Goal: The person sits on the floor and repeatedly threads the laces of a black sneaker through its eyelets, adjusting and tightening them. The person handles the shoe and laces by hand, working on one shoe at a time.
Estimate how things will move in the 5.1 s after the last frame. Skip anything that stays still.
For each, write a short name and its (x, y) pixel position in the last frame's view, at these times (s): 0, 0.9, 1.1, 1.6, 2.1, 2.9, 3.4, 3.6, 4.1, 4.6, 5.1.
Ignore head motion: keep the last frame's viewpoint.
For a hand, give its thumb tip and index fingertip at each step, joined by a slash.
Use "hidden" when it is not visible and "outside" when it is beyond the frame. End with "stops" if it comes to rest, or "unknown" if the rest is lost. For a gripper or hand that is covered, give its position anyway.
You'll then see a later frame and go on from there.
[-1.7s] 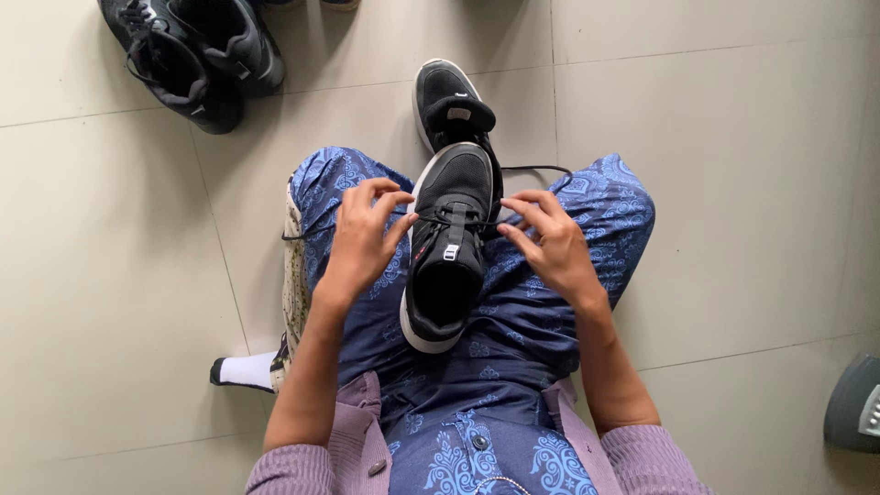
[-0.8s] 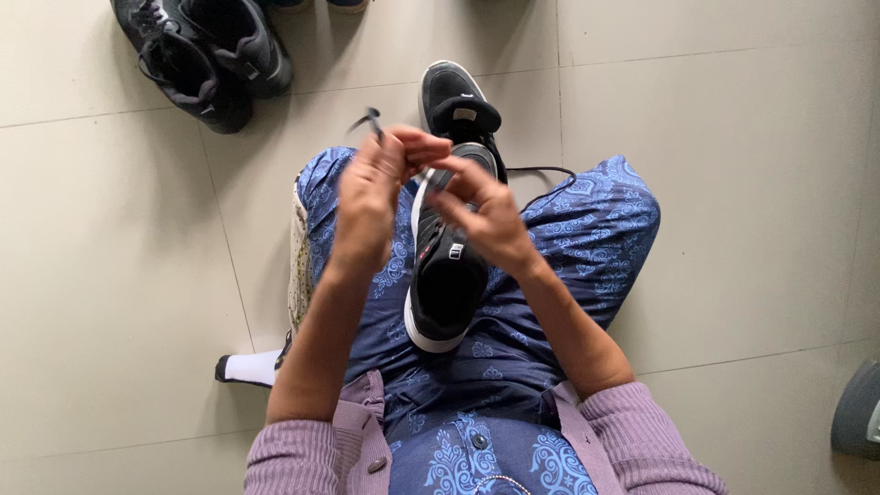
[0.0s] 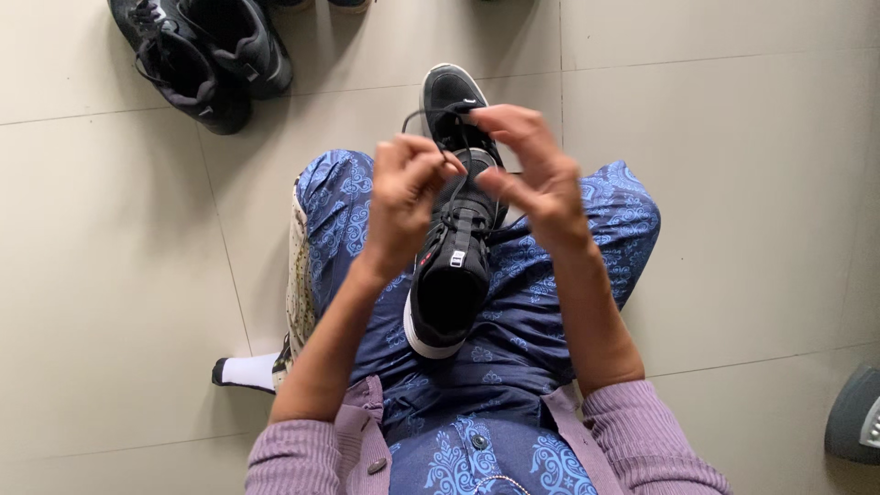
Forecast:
black sneaker with white sole: (454, 253) (450, 254) (450, 254) (451, 254) (451, 253) (451, 252) (425, 236) (411, 238) (415, 242) (451, 252) (459, 249)
black shoelace: (445, 154) (443, 217) (444, 219) (441, 217) (439, 217) (434, 223) (422, 214) (404, 211) (430, 217) (430, 217) (419, 232)
left hand: (450, 170)/(455, 167) (440, 232)/(437, 225) (440, 234)/(439, 225) (435, 231)/(433, 225) (433, 229)/(432, 221) (431, 233)/(427, 227) (397, 277)/(384, 273) (401, 270)/(397, 258) (370, 157)/(379, 162) (441, 188)/(427, 167) (274, 261)/(286, 247)
right hand: (486, 184)/(489, 129) (450, 211)/(445, 209) (454, 216)/(449, 215) (457, 215)/(454, 218) (455, 215)/(451, 218) (438, 219)/(433, 209) (456, 260)/(474, 220) (450, 265)/(459, 220) (457, 278)/(449, 255) (469, 283)/(476, 256) (480, 275)/(497, 261)

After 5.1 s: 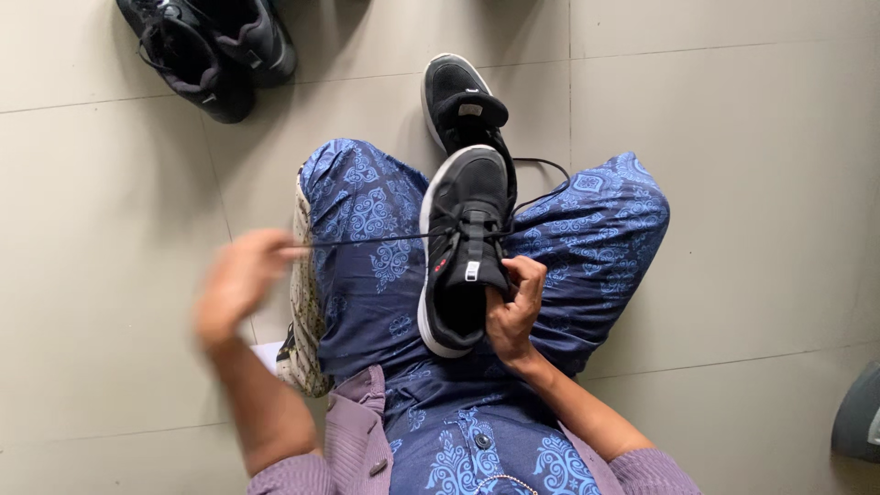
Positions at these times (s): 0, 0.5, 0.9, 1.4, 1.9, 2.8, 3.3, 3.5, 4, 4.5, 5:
black sneaker with white sole: (466, 250) (471, 248) (469, 250) (473, 249) (473, 250) (469, 252) (496, 269) (496, 269) (496, 269) (485, 259) (479, 252)
black shoelace: (426, 234) (433, 233) (445, 238) (465, 232) (470, 228) (480, 235) (443, 238) (580, 221) (521, 169) (535, 135) (498, 199)
left hand: (278, 255)/(291, 241) (332, 222)/(332, 213) (403, 268)/(397, 263) (445, 245)/(442, 241) (440, 239)/(439, 237) (429, 234)/(425, 231) (553, 256)/(570, 192) (567, 212)/(586, 184) (493, 123)/(500, 111) (493, 227)/(481, 218) (487, 249)/(486, 239)
right hand: (487, 275)/(505, 261) (492, 276)/(510, 259) (490, 276)/(508, 264) (491, 283)/(505, 270) (500, 291)/(511, 269) (583, 248)/(585, 235) (617, 239)/(610, 221) (602, 237)/(596, 214) (643, 297)/(630, 286) (536, 223)/(532, 200) (508, 221)/(528, 208)

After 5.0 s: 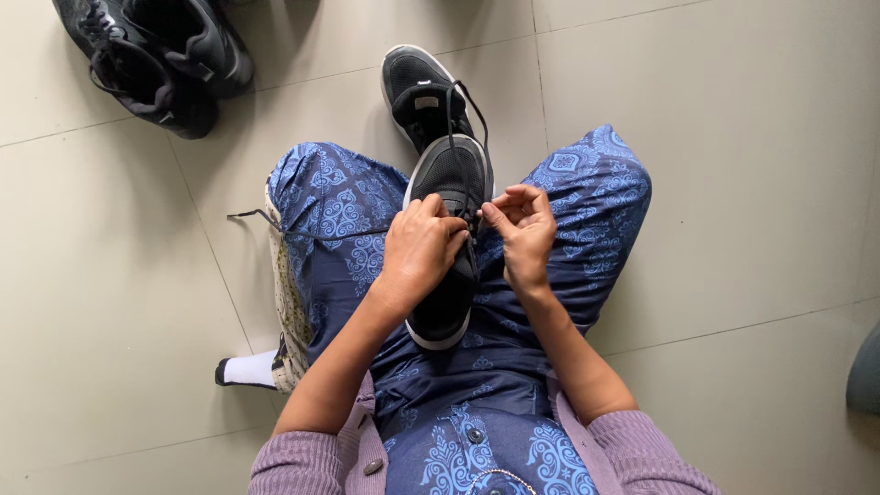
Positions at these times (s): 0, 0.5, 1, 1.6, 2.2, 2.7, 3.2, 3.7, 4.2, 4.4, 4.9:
black shoelace: (470, 186) (472, 187) (470, 188) (468, 182) (466, 182) (465, 174) (467, 138) (466, 134) (470, 128) (466, 171) (466, 180)
right hand: (486, 206)/(505, 191) (478, 208)/(491, 218) (477, 204)/(489, 197) (471, 208)/(474, 197) (476, 214)/(480, 179) (503, 198)/(506, 188) (502, 160)/(501, 152) (496, 155)/(509, 151) (513, 170)/(507, 156) (489, 198)/(484, 184) (480, 212)/(480, 198)

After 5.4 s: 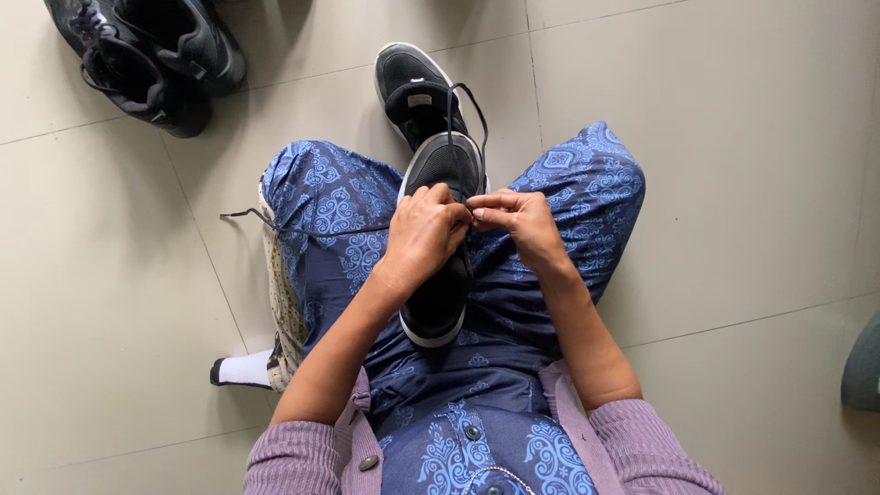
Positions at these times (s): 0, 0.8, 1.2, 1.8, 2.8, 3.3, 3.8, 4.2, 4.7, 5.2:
black shoelace: (463, 176) (463, 177) (464, 176) (469, 185) (496, 230) (487, 233) (479, 236) (474, 238) (478, 234) (465, 225)
left hand: (466, 227)/(466, 222) (466, 227)/(460, 223) (463, 230)/(462, 223) (464, 226)/(463, 221) (464, 230)/(470, 198) (468, 231)/(469, 205) (460, 223)/(465, 214) (458, 227)/(464, 216) (460, 232)/(464, 221) (440, 219)/(437, 210)
right hand: (477, 212)/(472, 201) (471, 205)/(475, 192) (473, 208)/(476, 197) (475, 238)/(477, 222) (591, 251)/(591, 237) unknown

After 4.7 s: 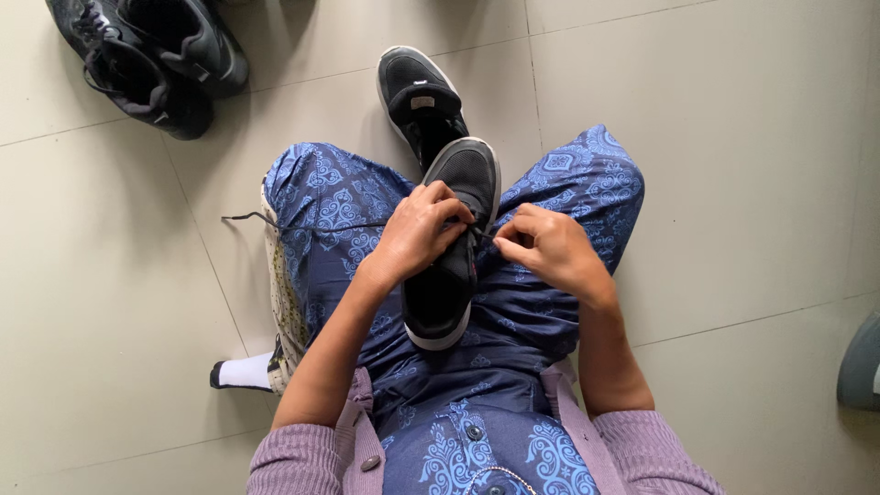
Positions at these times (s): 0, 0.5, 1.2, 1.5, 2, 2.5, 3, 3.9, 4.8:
black sneaker with white sole: (448, 243) (457, 243) (458, 235) (433, 226) stops
black shoelace: (481, 232) (469, 223) (472, 219) (441, 211) (430, 211) (430, 211) (428, 209) (435, 212) (411, 220)
left hand: (463, 230)/(467, 220) (443, 217)/(440, 208) (441, 266)/(452, 242) (416, 258)/(425, 237) (416, 258)/(424, 229) (417, 261)/(426, 229) (427, 248)/(428, 229) (417, 241)/(409, 231) (163, 365)/(168, 355)
right hand: (497, 244)/(503, 240) (523, 194)/(516, 182) (785, 117)/(790, 106) (650, 182)/(642, 166) (459, 232)/(458, 225) (454, 229)/(453, 225) (455, 234)/(441, 212) (464, 260)/(470, 244) (468, 261)/(472, 247)

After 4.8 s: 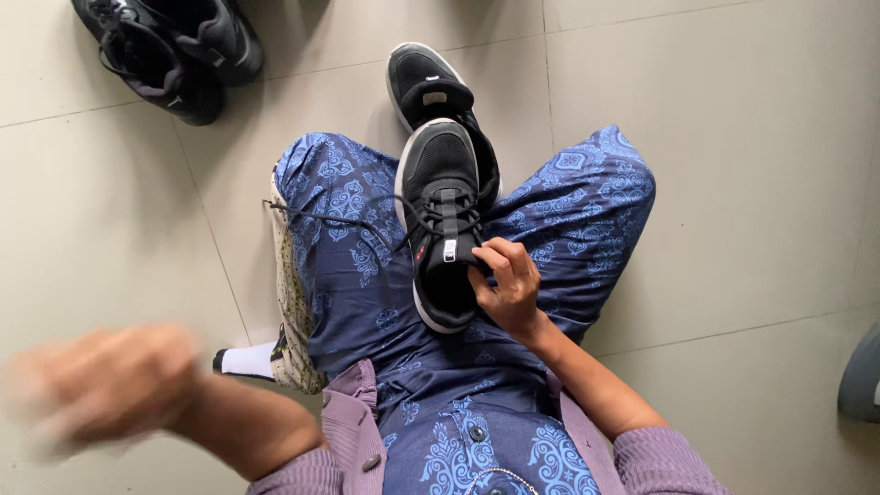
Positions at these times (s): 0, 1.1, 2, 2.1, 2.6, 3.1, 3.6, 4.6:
black shoelace: (419, 220) (431, 225) (401, 234) (413, 237) (420, 222) (388, 210) (445, 213) (433, 221)
left hand: (164, 363)/(169, 353) (362, 195)/(379, 192) (410, 234)/(401, 216) (412, 235)/(405, 204) (395, 231)/(388, 196) (439, 222)/(435, 214) (418, 230)/(412, 228) (432, 236)/(428, 229)
right hand: (473, 261)/(479, 248) (476, 270)/(483, 261) (423, 270)/(433, 204) (403, 246)/(403, 198) (475, 161)/(469, 153) (439, 228)/(418, 196) (594, 57)/(585, 59) (446, 220)/(443, 211)

